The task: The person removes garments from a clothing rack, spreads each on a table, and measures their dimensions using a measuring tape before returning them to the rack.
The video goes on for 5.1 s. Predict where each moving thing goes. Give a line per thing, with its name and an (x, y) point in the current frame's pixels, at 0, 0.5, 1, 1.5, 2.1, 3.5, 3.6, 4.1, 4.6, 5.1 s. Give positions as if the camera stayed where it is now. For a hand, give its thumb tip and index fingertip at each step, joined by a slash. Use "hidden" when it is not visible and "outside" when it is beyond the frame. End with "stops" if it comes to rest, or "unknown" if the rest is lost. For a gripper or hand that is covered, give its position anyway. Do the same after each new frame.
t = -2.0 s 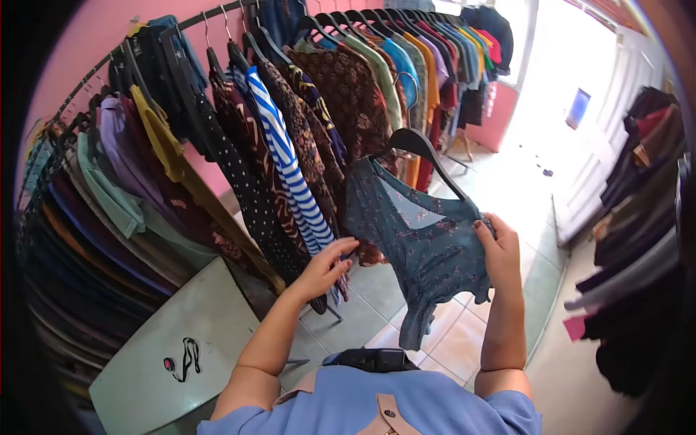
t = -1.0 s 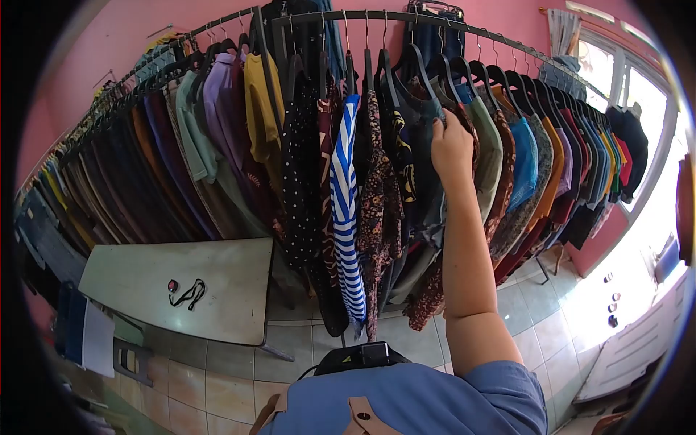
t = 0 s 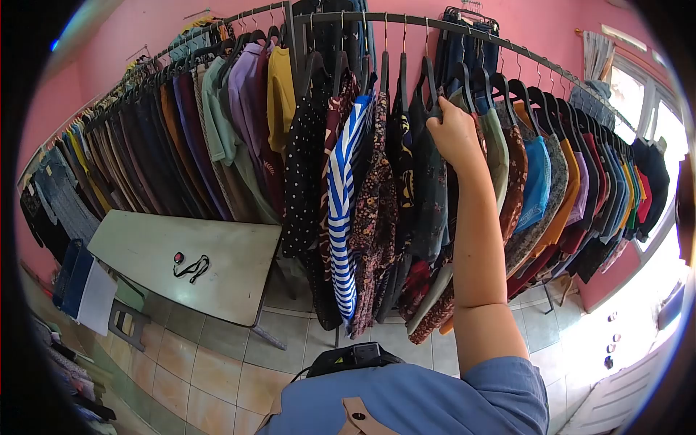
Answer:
red and brown batik dress on hanger: (448, 223) (448, 196) (439, 258) (402, 346) (327, 363) (115, 312) (111, 305) (109, 281) (127, 293) (143, 295)
left hand: (285, 367)/(286, 367) (279, 376)/(280, 377) (284, 392)/(285, 393) (415, 311)/(413, 301) (275, 368)/(275, 356) (58, 320)/(60, 317) (56, 305)/(58, 303) (70, 263)/(70, 255) (84, 253)/(82, 244) unknown
right hand: (434, 116)/(439, 111) (460, 102)/(468, 103) (453, 220)/(454, 208) (405, 329)/(412, 317) (363, 329)/(357, 321) (128, 253)/(129, 250) (129, 245)/(129, 243) (122, 241)/(123, 238) (130, 249)/(131, 248) (141, 291)/(145, 281)

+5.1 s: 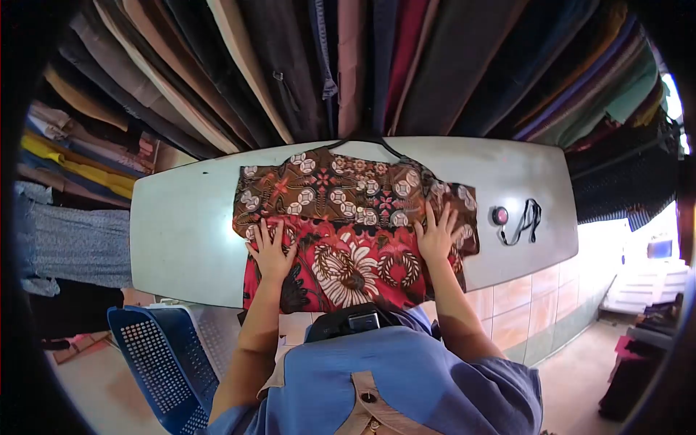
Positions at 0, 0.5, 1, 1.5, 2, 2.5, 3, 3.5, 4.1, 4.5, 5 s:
round black tape measure with strap: (499, 215) (499, 215) (499, 215) (499, 215) (499, 215) (496, 218) (588, 254) (358, 233) (336, 226) (331, 226) (331, 224)
right hand: (421, 220)/(434, 200) (416, 205)/(423, 184) (437, 173)/(436, 155) (414, 173)/(407, 155) (461, 187)/(466, 170) (491, 213)/(502, 201) (578, 244)/(578, 240) (344, 232)/(344, 217) (323, 222)/(324, 210) stops

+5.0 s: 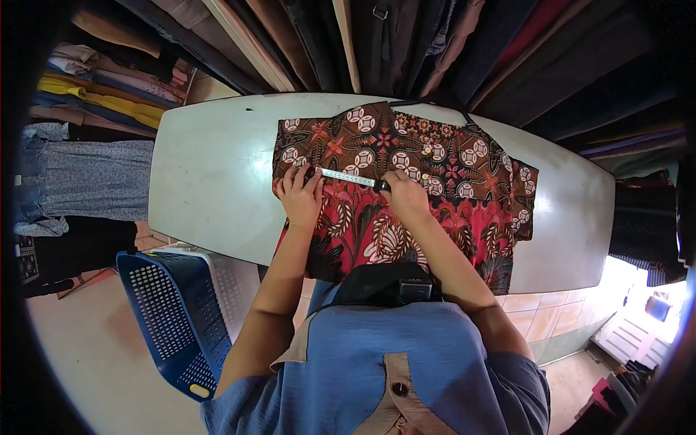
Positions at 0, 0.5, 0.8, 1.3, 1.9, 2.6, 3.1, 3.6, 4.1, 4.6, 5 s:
red and brown batik dress on hanger: (400, 204) (400, 204) (400, 204) (400, 204) (400, 204) (400, 204) (404, 206) (403, 208) (406, 207) (420, 200) (427, 200)
round black tape measure with strap: (384, 186) (455, 192) (512, 206) (520, 208) (520, 207) (520, 207) (532, 272) (533, 251) (554, 239) (537, 236) (562, 230)
right hand: (385, 194)/(389, 182) (451, 199)/(454, 185) (505, 211)/(507, 199) (515, 214)/(518, 202) (515, 214)/(517, 202) (515, 213)/(517, 201) (523, 273)/(528, 264) (523, 249)/(525, 244) (545, 237)/(545, 235) (528, 238)/(531, 231) (550, 230)/(552, 226)

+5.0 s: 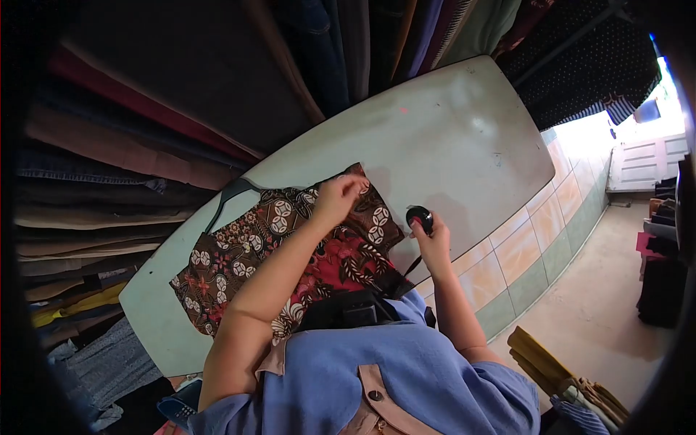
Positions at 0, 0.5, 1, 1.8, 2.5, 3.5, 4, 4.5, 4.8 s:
round black tape measure with strap: (420, 220) (391, 226) (391, 229) (410, 257) (452, 222) (296, 218) (306, 187) (311, 186) (314, 184)
left hand: (362, 189)/(366, 183) (360, 179)/(359, 177) (352, 173)/(352, 167) (346, 182)/(353, 170) (310, 220)/(307, 204) (282, 218)/(286, 212) (260, 195)/(259, 194) stops
right hand: (408, 226)/(413, 214) (387, 229)/(394, 219) (387, 232)/(396, 222) (405, 259)/(413, 249) (446, 223)/(450, 222) (298, 225)/(291, 211) (308, 194)/(305, 182) (314, 192)/(309, 182) (316, 190)/(311, 180)

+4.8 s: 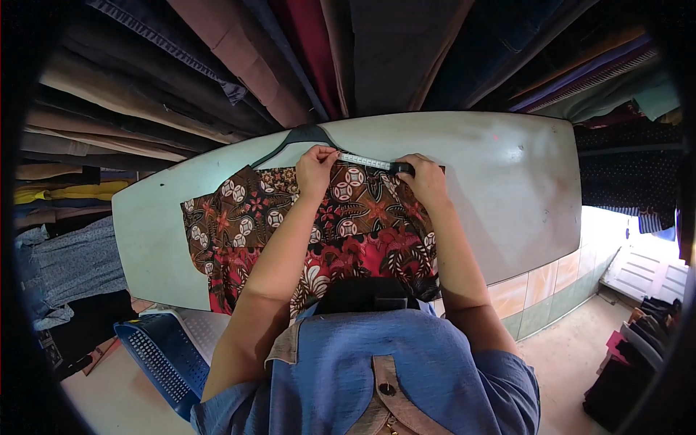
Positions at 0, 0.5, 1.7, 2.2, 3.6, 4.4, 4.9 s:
red and brown batik dress on hanger: (323, 248) (323, 248) (323, 248) (323, 248) (328, 241) (359, 225) (339, 195)
round black tape measure with strap: (402, 169) (402, 168) (452, 168) (461, 167) (531, 298) hidden hidden
left hand: (336, 153)/(331, 152) (334, 153)/(330, 151) (387, 173)/(386, 169) (388, 183)/(389, 171) (247, 205)/(243, 200) (152, 280)/(152, 273) (185, 273)/(188, 270)
right hand: (401, 175)/(400, 163) (402, 175)/(401, 162) (450, 175)/(449, 163) (458, 176)/(457, 162) (535, 299)/(533, 289) (539, 274)/(537, 261) (337, 155)/(346, 105)

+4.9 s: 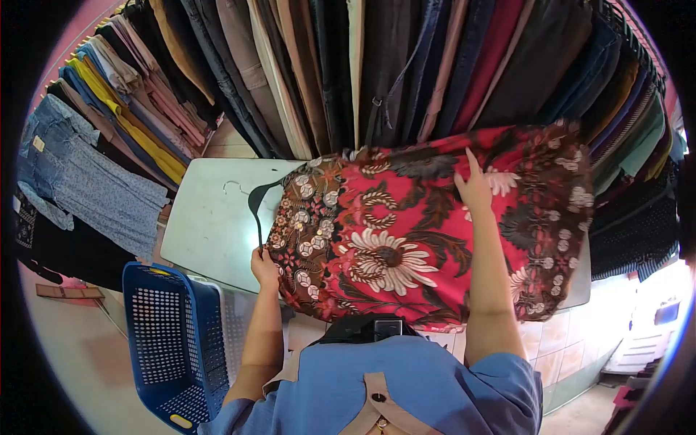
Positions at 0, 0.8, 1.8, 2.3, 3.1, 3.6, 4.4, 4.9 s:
red and brown batik dress on hanger: (424, 228) (409, 249) (398, 256) (394, 245) stops
round black tape measure with strap: hidden hidden (633, 328) (391, 287) (327, 270) (325, 261) (352, 263) (392, 271)
left hand: (263, 248)/(265, 248) (254, 257)/(250, 254) (245, 249)/(240, 250) (269, 248)/(272, 242) (266, 245)/(267, 244) (251, 240)/(252, 237) (271, 263)/(267, 245) (275, 263)/(269, 245)
right hand: (462, 177)/(474, 151) (518, 258)/(530, 250) (634, 322)/(636, 316) (390, 292)/(394, 278) (323, 275)/(327, 264) (323, 267)/(328, 255) (349, 268)/(353, 257) (391, 276)/(395, 264)

